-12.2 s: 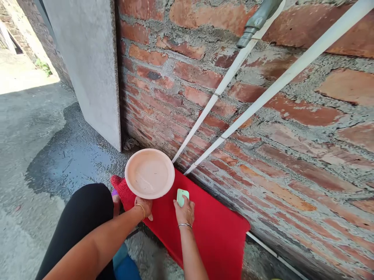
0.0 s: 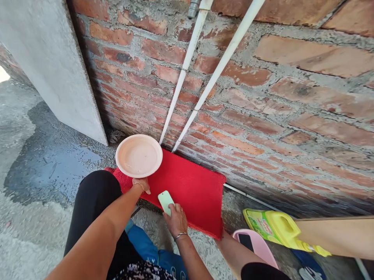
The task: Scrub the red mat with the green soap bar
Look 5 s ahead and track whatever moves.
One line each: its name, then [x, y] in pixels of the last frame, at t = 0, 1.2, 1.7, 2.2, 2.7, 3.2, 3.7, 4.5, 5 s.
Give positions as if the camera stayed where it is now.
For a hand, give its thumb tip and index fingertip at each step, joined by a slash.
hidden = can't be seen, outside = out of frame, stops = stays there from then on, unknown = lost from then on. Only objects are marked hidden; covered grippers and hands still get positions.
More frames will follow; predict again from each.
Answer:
green soap bar: [166, 202] [205, 220] [189, 207] [191, 201] [166, 168] [167, 163] [168, 162] [184, 163] [178, 160]
right hand: [168, 213]/[169, 209] [201, 230]/[201, 228] [187, 214]/[189, 215] [186, 207]/[189, 207] [164, 176]/[166, 172] [166, 171]/[168, 167] [167, 170]/[170, 166] [180, 168]/[184, 166] [175, 166]/[178, 163]

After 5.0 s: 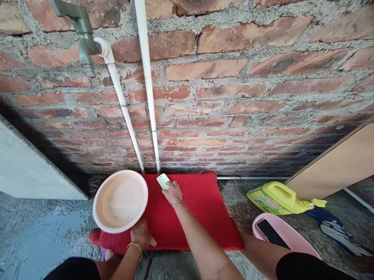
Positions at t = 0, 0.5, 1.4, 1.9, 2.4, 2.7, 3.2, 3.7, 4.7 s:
green soap bar: [164, 182] [178, 179] [187, 185] [193, 190] [199, 195] [222, 202] [196, 201] [173, 191] [219, 194]
right hand: [163, 190]/[165, 184] [177, 186]/[180, 182] [187, 193]/[189, 189] unknown

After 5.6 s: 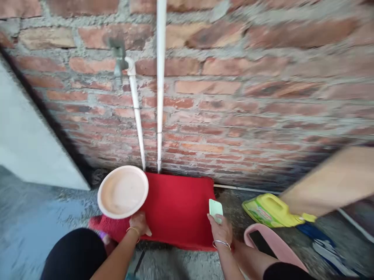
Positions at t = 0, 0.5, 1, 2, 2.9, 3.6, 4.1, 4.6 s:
green soap bar: [216, 210] [201, 203] [187, 197] [167, 197] [144, 217] [170, 228] [164, 232] [178, 222]
left hand: [146, 238]/[144, 220] [147, 237]/[143, 220] [148, 237]/[143, 218] [144, 236]/[142, 220] [128, 229]/[127, 224] [137, 224]/[137, 222] [143, 223]/[142, 220] [143, 231]/[141, 222]

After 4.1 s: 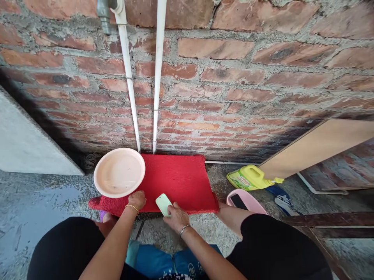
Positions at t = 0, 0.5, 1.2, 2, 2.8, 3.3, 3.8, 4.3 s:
green soap bar: [164, 205] [177, 195] [197, 186] [158, 162] [159, 152] [204, 157] [154, 163] [212, 168]
left hand: [144, 199]/[143, 196] [144, 206]/[142, 198] [152, 206]/[145, 191] stops
right hand: [169, 217]/[171, 214] [174, 204]/[177, 201] [189, 191]/[193, 190] [157, 168]/[159, 164] [159, 157]/[160, 154] [200, 157]/[204, 158] [154, 172]/[155, 166] [207, 171]/[209, 172]

